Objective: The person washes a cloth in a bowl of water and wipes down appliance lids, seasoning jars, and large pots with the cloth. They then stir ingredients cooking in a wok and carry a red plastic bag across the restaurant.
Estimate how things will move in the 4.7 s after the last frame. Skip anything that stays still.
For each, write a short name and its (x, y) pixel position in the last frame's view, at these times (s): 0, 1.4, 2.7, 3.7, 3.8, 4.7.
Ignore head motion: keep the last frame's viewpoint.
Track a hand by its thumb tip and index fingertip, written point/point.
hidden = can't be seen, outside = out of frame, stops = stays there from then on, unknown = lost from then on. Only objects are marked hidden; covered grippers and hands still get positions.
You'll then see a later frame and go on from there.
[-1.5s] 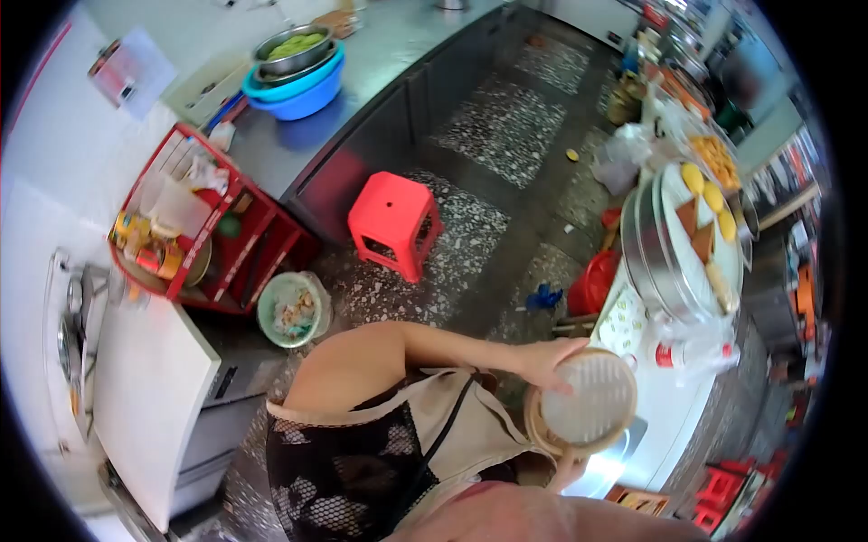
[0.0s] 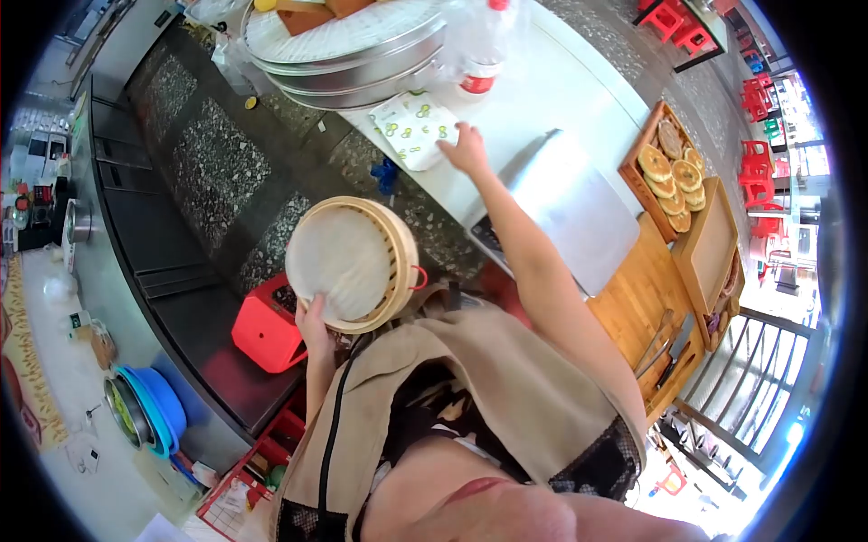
round bamboo steamer basket: (351, 264) (265, 191) (633, 325) (644, 269) stops
left hand: (320, 294)/(313, 281) (237, 217)/(236, 212) (512, 235)/(515, 222) (503, 269)/(503, 252) (483, 273)/(485, 255) (292, 410)/(295, 407)
right hand: (439, 144)/(459, 127) (403, 111)/(392, 96) (611, 347)/(603, 347) (644, 333)/(645, 335) (636, 316)/(639, 316) (264, 398)/(260, 390)

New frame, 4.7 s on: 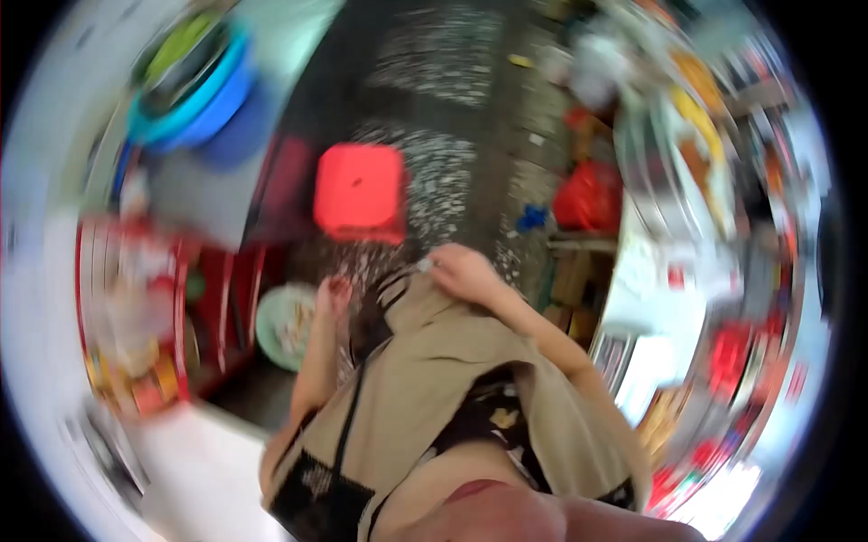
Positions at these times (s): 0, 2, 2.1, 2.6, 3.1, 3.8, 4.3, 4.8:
metal slotted tongs: (578, 500) (578, 500) (569, 497) (608, 492) (740, 230) outside outside outside
left hand: (329, 274)/(338, 275) (542, 285)/(539, 279) (539, 292)/(534, 285) (504, 278)/(498, 274) (451, 182)/(448, 186) (428, 109)/(427, 113) (412, 50)/(411, 50) outside
right hand: (435, 269)/(434, 256) (556, 483)/(549, 496) (550, 489)/(541, 510) (588, 472)/(579, 481) (689, 211)/(703, 218) (583, 12)/(588, 18) outside outside

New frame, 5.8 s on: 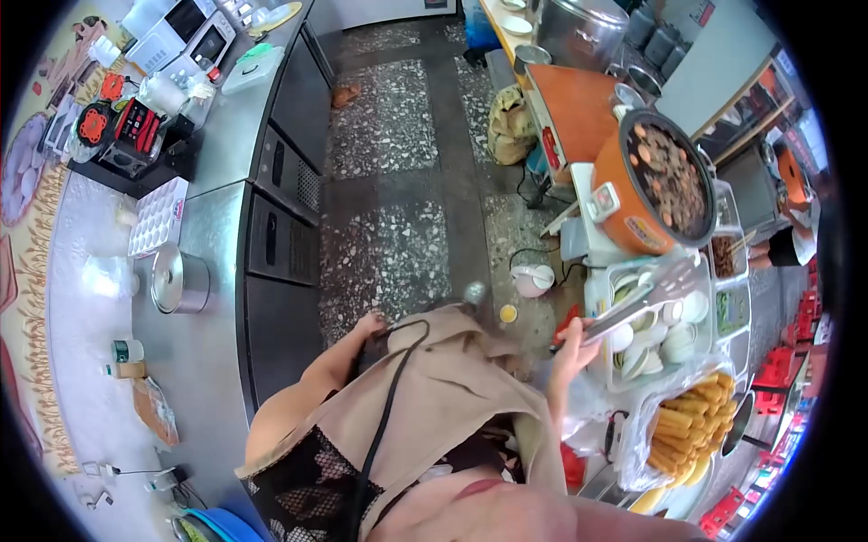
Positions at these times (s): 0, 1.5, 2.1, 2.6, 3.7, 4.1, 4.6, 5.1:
metal slotted tongs: (632, 306) outside outside outside outside outside outside (479, 35)
steel pot lid with white handle: hidden hidden hidden outside outside outside (483, 13) (589, 64)
left hand: (386, 325)/(382, 325) (343, 96)/(343, 100) outside outside outside outside outside/(505, 3) (585, 29)/(590, 42)
right hand: (575, 322)/(584, 320) outside outside outside outside outside (388, 0)/(387, 2) (478, 57)/(474, 62)

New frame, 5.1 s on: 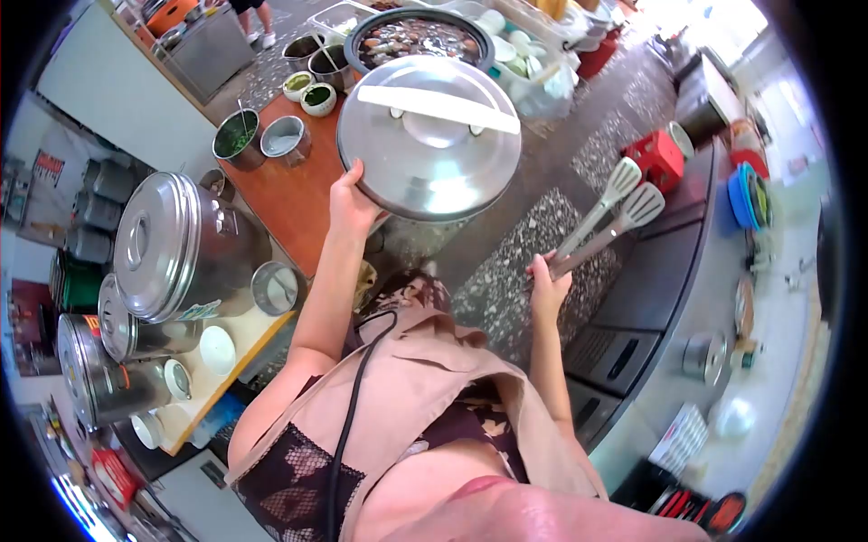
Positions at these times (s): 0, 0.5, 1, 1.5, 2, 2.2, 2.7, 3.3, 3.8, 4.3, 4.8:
metal slotted tongs: (604, 222) (413, 40) outside (395, 9) (430, 77) (425, 164) (560, 81) (654, 77) (630, 10) outside outside
steel pot lid with white handle: (429, 138) (439, 79) (417, 44) (417, 57) (421, 45) stops
left hand: (358, 157)/(370, 150) (397, 94)/(399, 92) (416, 206)/(404, 210) (428, 217)/(414, 222) (466, 240)/(457, 242) (469, 254)/(459, 256) (525, 145)/(520, 143) (666, 106)/(662, 108) (620, 34)/(615, 32) (612, 42)/(604, 41) (628, 58)/(620, 59)
right hand: (538, 256)/(545, 256) (466, 56)/(461, 35) (431, 12)/(430, 3) (432, 21)/(431, 11) (454, 104)/(451, 84) (476, 172)/(467, 160) (579, 130)/(578, 124) (660, 106)/(659, 103) (636, 31)/(639, 24) (604, 7)/outside outside

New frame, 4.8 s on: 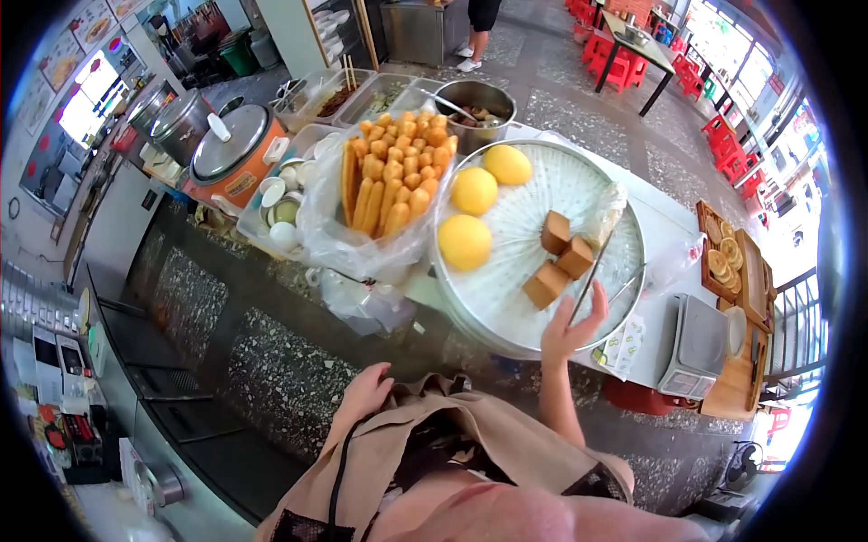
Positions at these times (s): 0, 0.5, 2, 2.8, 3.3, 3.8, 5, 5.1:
metal slotted tongs: (605, 285) (420, 360) hidden hidden hidden hidden hidden hidden
green cloth: (93, 338) (93, 338) (93, 338) (96, 336) (78, 301) (126, 279) (100, 350) (95, 332)
left hand: (391, 380)/(387, 365) (239, 397)/(240, 390) (126, 335)/(129, 337) (93, 334)/(91, 340) (74, 302)/(77, 299) (124, 277)/(131, 270) (99, 358)/(98, 368) (94, 341)/(92, 349)
right hand: (571, 299)/(597, 286) (207, 383)/(201, 370) (109, 289)/(110, 288) (95, 277)/(97, 276) (95, 271)/(97, 271) (120, 282)/(123, 279) (96, 335)/(96, 337) (92, 316)/(91, 317)

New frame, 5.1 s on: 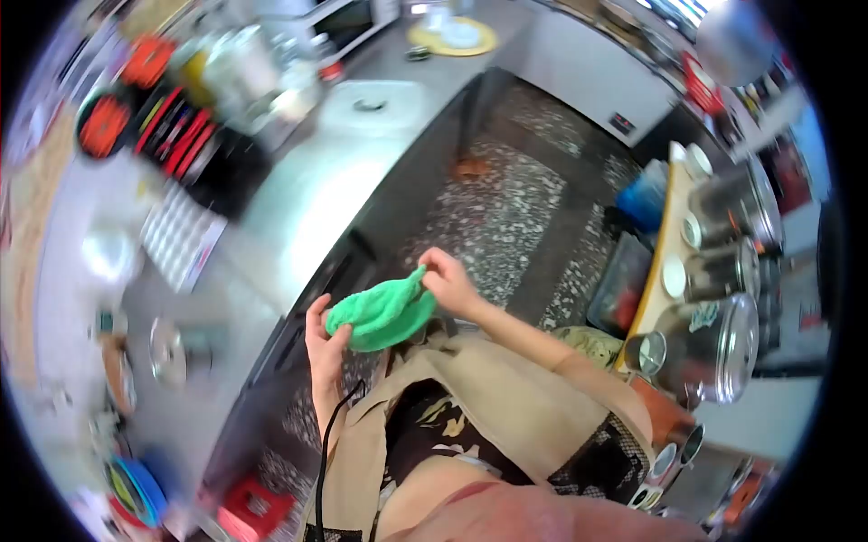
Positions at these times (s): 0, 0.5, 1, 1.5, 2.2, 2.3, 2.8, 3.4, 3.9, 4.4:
green cloth: (382, 312) (507, 132) (617, 63) (665, 31) (663, 38) (661, 44) (657, 53) (669, 35) (661, 40) (660, 40)
left hand: (352, 326)/(332, 297) (478, 122)/(489, 110) (592, 67)/(588, 66) (648, 23)/(648, 22) (653, 38)/(658, 38) (652, 48)/(658, 48) (647, 52)/(649, 50) (659, 36)/(665, 36) (656, 43)/(660, 44) (657, 46)/(658, 48)
right hand: (429, 273)/(427, 267) (515, 148)/(515, 144) (636, 84)/(634, 84) (686, 52)/(687, 53) (669, 54)/(672, 49) (661, 55)/(663, 50) (657, 64)/(658, 60) (665, 42)/(663, 43) (655, 47)/(656, 50) (659, 48)/(661, 49)

